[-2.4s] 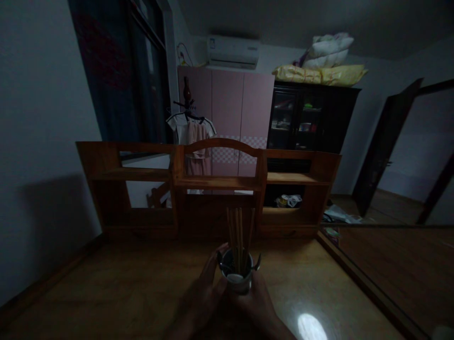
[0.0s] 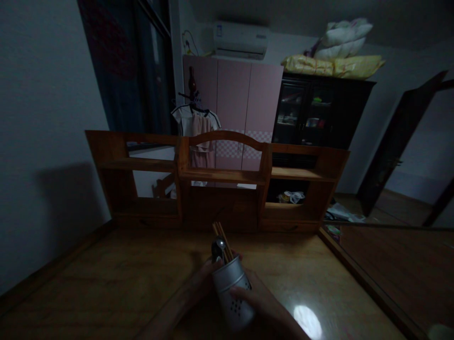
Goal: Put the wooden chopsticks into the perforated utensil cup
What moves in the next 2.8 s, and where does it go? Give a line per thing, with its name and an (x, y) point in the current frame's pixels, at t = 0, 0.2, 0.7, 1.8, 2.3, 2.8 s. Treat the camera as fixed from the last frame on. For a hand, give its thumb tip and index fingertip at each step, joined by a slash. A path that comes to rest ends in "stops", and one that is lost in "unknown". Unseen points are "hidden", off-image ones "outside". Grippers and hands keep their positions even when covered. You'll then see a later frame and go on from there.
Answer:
perforated utensil cup: (233, 294) (234, 294) (235, 294) (238, 286) (241, 288) (239, 291)
bunch of wooden chopsticks: (223, 243) (224, 243) (221, 241) (205, 242) (210, 248) (211, 245)
metal spoon: (218, 249) (218, 250) (216, 250) (202, 253) (207, 257) (206, 253)
left hand: (222, 260)/(234, 255) (223, 261)/(236, 257) (224, 260)/(235, 257) (220, 249)/(225, 252) (230, 260)/(233, 259) (227, 261)/(228, 256)
right hand: (233, 293)/(226, 273) (237, 287)/(226, 278) (241, 281)/(227, 283) (246, 264)/(226, 271) (243, 279)/(234, 257) (240, 284)/(232, 255)

